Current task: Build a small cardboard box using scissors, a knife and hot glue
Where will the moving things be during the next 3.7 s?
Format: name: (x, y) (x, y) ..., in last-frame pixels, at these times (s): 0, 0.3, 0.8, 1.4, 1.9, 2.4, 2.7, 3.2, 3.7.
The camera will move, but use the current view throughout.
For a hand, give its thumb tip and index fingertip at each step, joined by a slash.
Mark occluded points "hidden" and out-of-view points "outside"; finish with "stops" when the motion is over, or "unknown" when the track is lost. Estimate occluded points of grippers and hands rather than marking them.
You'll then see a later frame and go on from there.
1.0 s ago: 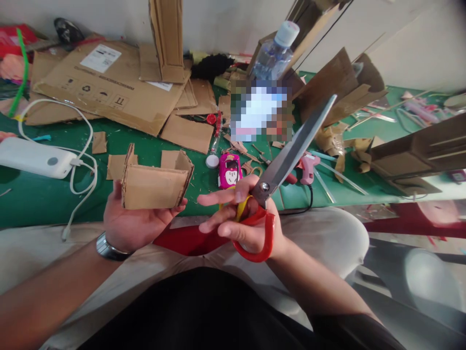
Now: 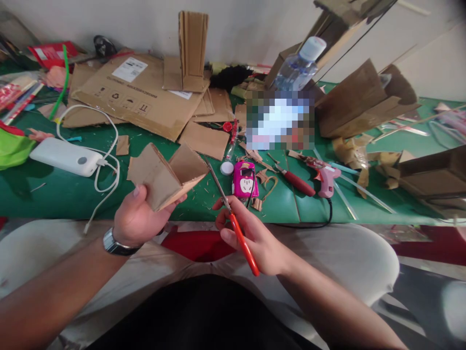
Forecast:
red and yellow handled scissors: (229, 209) (226, 210) (216, 212) (214, 210) (214, 211) (215, 212) stops
small open cardboard box: (167, 178) (175, 176) (178, 174) (179, 175) (177, 174) (177, 175) stops
left hand: (145, 178)/(160, 159) (154, 169)/(172, 158) (161, 162)/(178, 160) (160, 160)/(182, 159) (155, 159)/(177, 152) (162, 162)/(178, 158) (164, 165)/(177, 162) (166, 171)/(180, 158) (165, 169)/(179, 163)
right hand: (216, 229)/(218, 219) (215, 222)/(216, 219) (210, 225)/(208, 224) (208, 216)/(211, 223) (208, 215)/(212, 224) (210, 216)/(208, 229) (208, 217)/(212, 232) (211, 217)/(212, 226) (199, 222)/(210, 231)

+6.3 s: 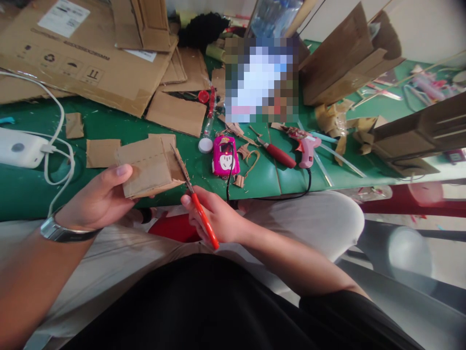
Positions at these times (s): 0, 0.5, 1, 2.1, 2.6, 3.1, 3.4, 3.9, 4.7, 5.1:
red and yellow handled scissors: hidden (193, 190) hidden (180, 171) stops
small open cardboard box: (149, 168) (149, 170) hidden (130, 168) (132, 169) (50, 134) (74, 137) (81, 141) (164, 181) (168, 183)
creased cardboard piece: (165, 144) (165, 144) (165, 144) (165, 144) (165, 144) (165, 144) (165, 144) (154, 119) (183, 173) (199, 162)
left hand: (129, 159)/(156, 141) (121, 157)/(137, 138) unknown

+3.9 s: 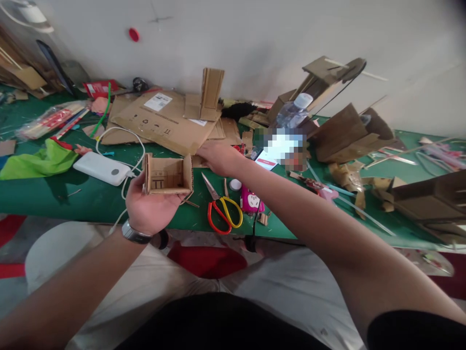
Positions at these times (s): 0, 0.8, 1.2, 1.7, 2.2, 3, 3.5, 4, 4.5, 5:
small open cardboard box: (167, 176) (206, 210) (210, 212) (210, 213) (207, 211) (215, 219) (214, 219) (220, 219) (224, 217) (224, 215)
creased cardboard piece: (199, 161) (223, 206) (240, 200) (225, 202) (232, 204) (234, 221) (232, 219) (227, 218) (225, 213) (223, 210)
left hand: (147, 166)/(170, 159) (198, 198)/(205, 190) (199, 200)/(206, 192) (199, 204)/(205, 193) (195, 199)/(206, 193) (204, 207)/(209, 200) (206, 210)/(210, 200) (219, 234)/(219, 198) (218, 234)/(217, 194) (213, 228)/(212, 192)
right hand: (206, 162)/(198, 156) (228, 211)/(224, 189) (249, 192)/(249, 189) (223, 225)/(225, 200) (237, 216)/(235, 202) (226, 243)/(234, 214) (224, 237)/(226, 201) (220, 235)/(219, 206) (219, 240)/(224, 198) (225, 232)/(229, 194)

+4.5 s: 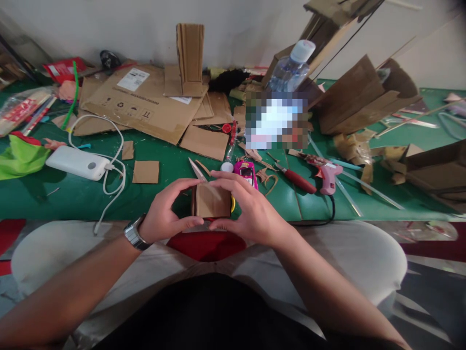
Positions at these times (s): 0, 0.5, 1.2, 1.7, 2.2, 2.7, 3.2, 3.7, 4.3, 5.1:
small open cardboard box: (210, 205) (211, 203) (209, 216) (210, 259) (210, 209) (214, 205) (212, 206) (212, 206) (205, 202) (211, 202)
creased cardboard piece: (213, 200) (211, 197) (215, 156) (191, 153) stops
flat cardboard square: (146, 172) (146, 172) (146, 172) (145, 172) (200, 161) (213, 200) (212, 201) (212, 201) (220, 200) (213, 197)
left hand: (205, 223)/(202, 181) (200, 218)/(198, 179) (203, 240)/(205, 192) (203, 287)/(216, 231) (207, 230)/(195, 175) (208, 227)/(203, 182) (208, 224)/(204, 184) (205, 220)/(203, 183) (208, 217)/(205, 183) (208, 222)/(202, 180)
right hand: (205, 230)/(207, 185) (212, 220)/(215, 179) (213, 171)/(220, 147) (154, 184)/(147, 166) (213, 182)/(200, 158) (222, 218)/(210, 201) (221, 221)/(214, 187) (219, 222)/(215, 188) (213, 238)/(221, 196) (207, 221)/(213, 197)

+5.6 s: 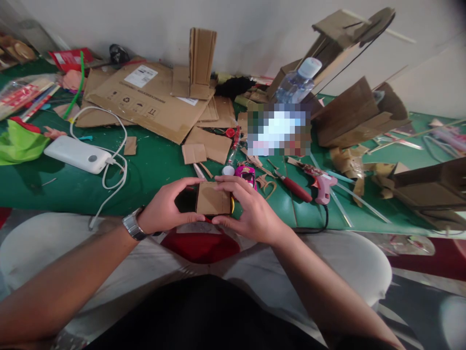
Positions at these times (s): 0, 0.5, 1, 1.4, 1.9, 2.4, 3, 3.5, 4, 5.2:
creased cardboard piece: (194, 153) (194, 153) (194, 153) (194, 153) (194, 153) (194, 153) (194, 153) (196, 152) (196, 151) (215, 198)
flat cardboard square: (214, 198) (213, 200) (220, 193) (217, 200) (204, 205) (197, 196) (159, 153) (155, 154) stops
left hand: (208, 219)/(205, 181) (206, 216)/(206, 180) (201, 207)/(202, 185) (198, 205)/(191, 186) (190, 191)/(188, 185) (197, 209)/(195, 174) (163, 160)/(151, 142) (192, 169)/(193, 148) (189, 166)/(190, 132) (210, 212)/(213, 176)
right hand: (209, 223)/(213, 191) (211, 225)/(214, 188) (211, 226)/(225, 191) (200, 233)/(219, 199) (222, 212)/(210, 209) (216, 211)/(210, 200) (214, 211)/(214, 193) (211, 216)/(209, 204) (209, 212)/(210, 198) (223, 192)/(217, 180)

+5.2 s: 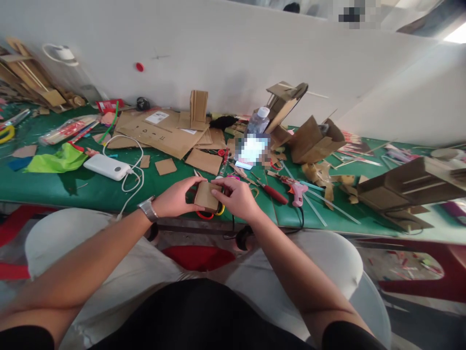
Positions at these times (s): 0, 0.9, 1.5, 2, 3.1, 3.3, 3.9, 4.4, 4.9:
small open cardboard box: (205, 199) (207, 196) (205, 197) (205, 198) (201, 187) (192, 180) (180, 180) (160, 155) (165, 168)
creased cardboard piece: (208, 194) (210, 191) (208, 194) (207, 194) (215, 185) (241, 167) (269, 181) hidden hidden
larger cardboard rectangle: (204, 161) (204, 161) (204, 161) (204, 161) (204, 161) (204, 161) (204, 161) (204, 161) (205, 146)
left hand: (205, 208)/(207, 181) (204, 207)/(207, 180) (203, 208)/(205, 181) (203, 208)/(207, 183) (199, 198)/(199, 176) (191, 187)/(190, 166) (182, 191)/(183, 167) (163, 167)/(156, 133) (163, 179)/(166, 141)
right hand: (214, 191)/(210, 183) (213, 193)/(211, 191) (210, 196)/(210, 193) (209, 196)/(210, 192) (218, 188)/(218, 185) (247, 170)/(244, 168) (274, 170)/(276, 164) (210, 176)/(210, 166) (203, 161)/(203, 151)

